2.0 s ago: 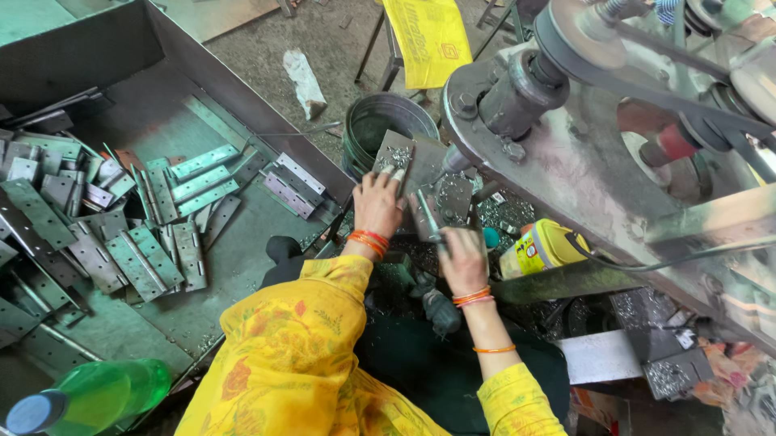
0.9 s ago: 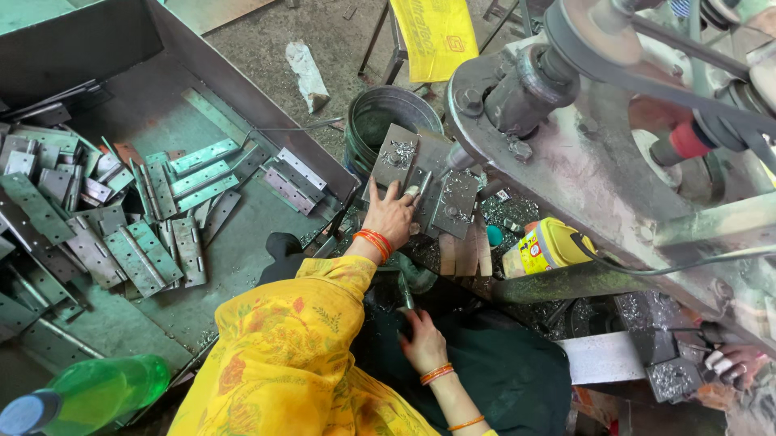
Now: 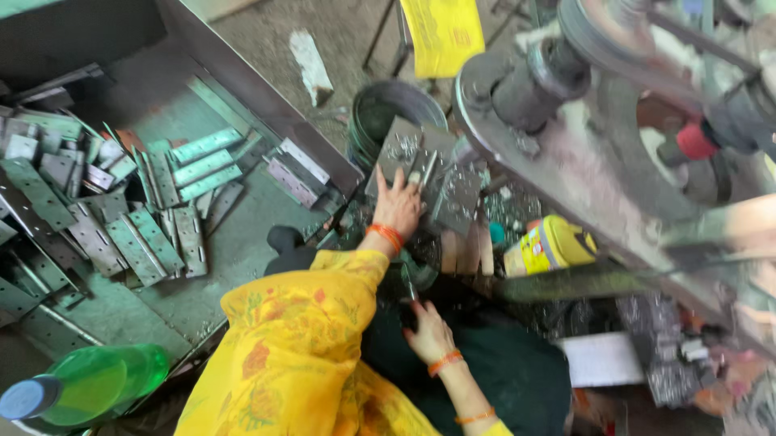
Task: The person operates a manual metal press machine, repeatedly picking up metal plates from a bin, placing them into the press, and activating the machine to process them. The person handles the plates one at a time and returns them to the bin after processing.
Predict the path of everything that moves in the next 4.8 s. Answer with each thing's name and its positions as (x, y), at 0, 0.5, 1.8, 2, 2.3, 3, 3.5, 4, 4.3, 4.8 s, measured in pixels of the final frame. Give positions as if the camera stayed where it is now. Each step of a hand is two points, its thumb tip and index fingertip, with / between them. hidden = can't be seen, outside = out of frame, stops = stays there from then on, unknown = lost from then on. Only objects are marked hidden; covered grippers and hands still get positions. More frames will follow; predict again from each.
metal press lever with black grip: (415, 315) (410, 317) (423, 291) (422, 305) (416, 313) (418, 313) (425, 290) (420, 312) (413, 316) (428, 292)
steel butt hinge: (427, 173) (428, 174) (431, 166) (433, 166) (432, 165) (430, 162) (433, 164) (436, 167) (439, 163) (440, 159)
right hand: (407, 330)/(411, 299) (400, 327)/(405, 300) (419, 302)/(420, 281) (415, 316)/(418, 290) (412, 324)/(410, 300) (412, 325)/(415, 300) (422, 300)/(423, 281) (416, 320)/(420, 292) (406, 328)/(413, 304) (424, 305)/(426, 281)

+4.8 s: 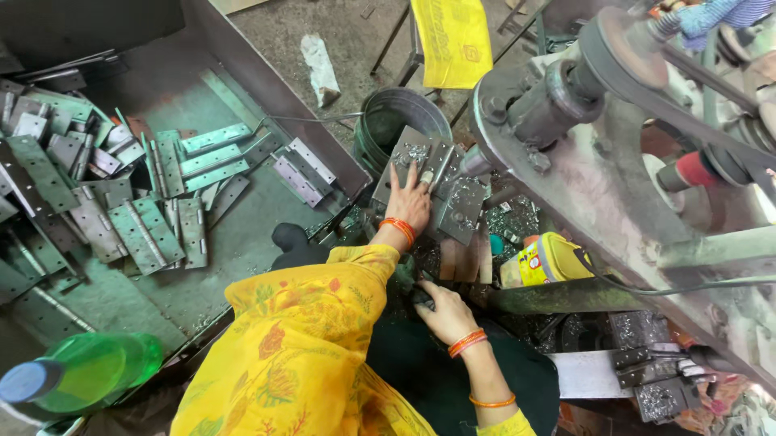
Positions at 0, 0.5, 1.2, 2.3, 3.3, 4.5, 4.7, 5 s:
metal press lever with black grip: (423, 297) (407, 324) (431, 287) (433, 286) (428, 290) (423, 293) (421, 297) (419, 305)
steel butt hinge: (306, 170) (306, 170) (307, 168) (247, 226) (245, 230) (431, 194) (430, 189) (430, 186)
steel butt hinge: hidden hidden (302, 177) (252, 233) (253, 241) stops
steel butt hinge: hidden hidden (300, 182) (240, 232) (230, 229) stops
left hand: (428, 200)/(426, 185) (433, 193)/(431, 178) (309, 202)/(307, 191) (271, 256)/(269, 250) (253, 250)/(228, 222) (414, 233)/(428, 211) stops
right hand: (419, 309)/(422, 286) (397, 339)/(402, 314) (422, 291)/(426, 272) (424, 290)/(430, 272) (419, 295)/(425, 276) (411, 299)/(420, 275) (409, 305)/(419, 280) (409, 314)/(417, 283)

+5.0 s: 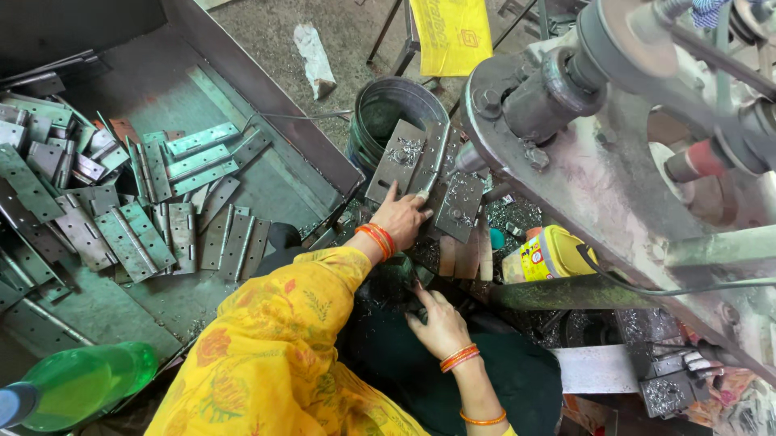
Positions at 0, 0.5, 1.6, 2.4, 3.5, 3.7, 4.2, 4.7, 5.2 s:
metal press lever with black grip: (420, 309) (406, 326) (411, 312) (399, 325) (419, 303) (435, 323) (435, 323) (435, 323) (404, 322)
steel butt hinge: (426, 188) (433, 183) (432, 172) (440, 154) (419, 203) (422, 215) (455, 220) (421, 202) (426, 194)
left hand: (410, 235)/(429, 213) (419, 221)/(426, 201) (425, 196)/(424, 184) (427, 186)/(426, 165) (403, 230)/(404, 215) (414, 223)/(422, 204) (407, 197)/(402, 169) (416, 238)/(416, 203) (418, 227)/(415, 200)
right hand: (409, 318)/(416, 286) (398, 342)/(404, 313) (400, 321)/(409, 294) (392, 331)/(400, 304) (405, 305)/(415, 277) (438, 283)/(448, 259) (464, 248)/(472, 238) (423, 272)/(431, 250) (392, 333)/(398, 305)

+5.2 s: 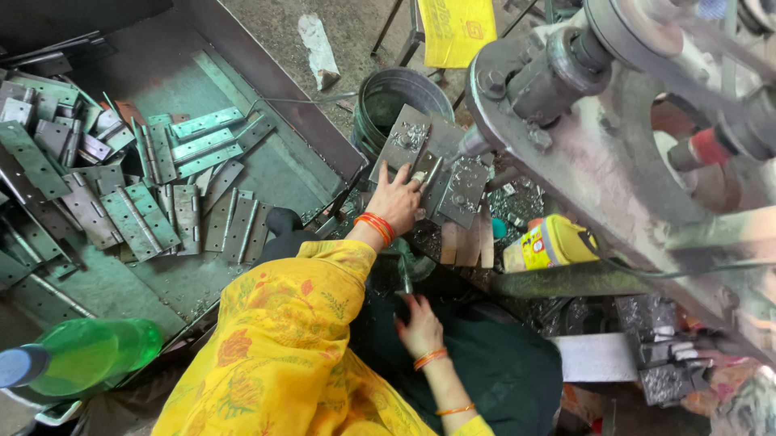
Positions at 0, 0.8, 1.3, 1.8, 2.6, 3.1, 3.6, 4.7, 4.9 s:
metal press lever with black grip: (407, 309) (419, 294) (411, 305) (412, 303) (415, 299) (420, 287) (417, 294) (420, 280) (421, 281)
steel butt hinge: (429, 180) (435, 162) (442, 151) (444, 137) stops
steel butt hinge: (247, 231) (247, 231) (247, 231) (247, 231) (247, 231) (259, 220) (245, 219) (422, 184) (424, 184)
left hand: (422, 214)/(418, 187) (422, 189)/(420, 180) (430, 190)/(428, 172) (434, 177)/(430, 159) (351, 179)/(344, 156) (266, 238)/(248, 221) (252, 231)/(222, 206) (419, 196)/(426, 178) (426, 221)/(412, 198)
right hand: (396, 319)/(402, 292) (412, 303)/(417, 277) (403, 320)/(406, 293) (407, 307)/(413, 282) (410, 308)/(411, 286) (414, 292)/(417, 273) (407, 299)/(412, 278) (411, 288)/(418, 265) (410, 288)/(418, 265)

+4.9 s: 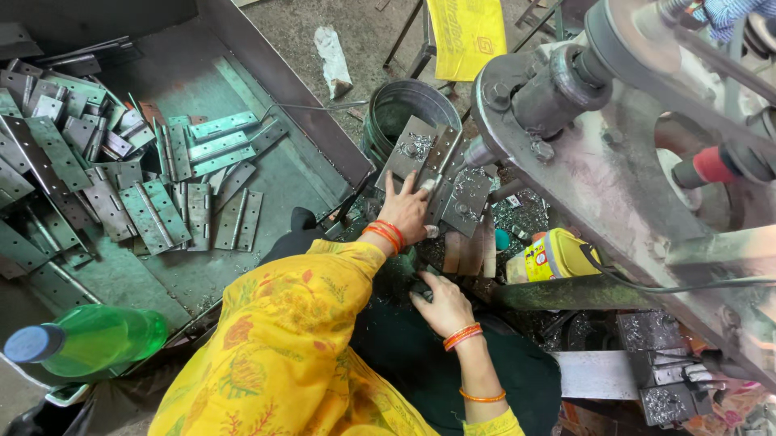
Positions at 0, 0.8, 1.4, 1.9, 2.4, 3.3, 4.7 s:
metal press lever with black grip: (423, 289) (415, 311) (416, 303) (411, 317) (421, 296) (419, 304) (436, 312)
steel butt hinge: (430, 194) (437, 186) (440, 168) (441, 172) (445, 164) (448, 151) (428, 209)
left hand: (431, 230)/(418, 208) (432, 216)/(427, 197) (429, 196)/(429, 181) (431, 200)/(429, 187) (435, 191)/(436, 180) (436, 187)/(436, 172) (421, 215)/(428, 203)
right hand: (412, 296)/(421, 273) (408, 318)/(415, 290) (409, 310)/(413, 289) (401, 322)/(409, 300) (415, 304)/(422, 280) (409, 316)/(419, 291) (429, 281)/(438, 264)

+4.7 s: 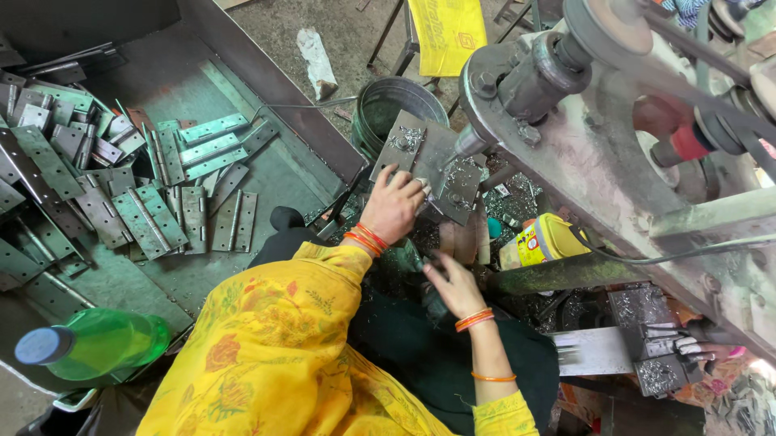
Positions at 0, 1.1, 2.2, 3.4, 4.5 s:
metal press lever with black grip: (436, 303) (436, 303) (414, 296) (420, 282) (437, 275)
steel butt hinge: (424, 197) (428, 184) (434, 162) (436, 149) (442, 150)
steel butt hinge: (234, 222) (234, 222) (234, 222) (234, 222) (252, 219)
left hand: (416, 205)/(423, 193) (417, 223)/(420, 187) (424, 190)/(417, 181) (423, 188)/(421, 174) (269, 232)/(257, 219)
right hand: (428, 270)/(435, 253) (424, 244)/(429, 224) (403, 312)/(408, 282) (412, 293)/(417, 270) (425, 278)/(430, 262)

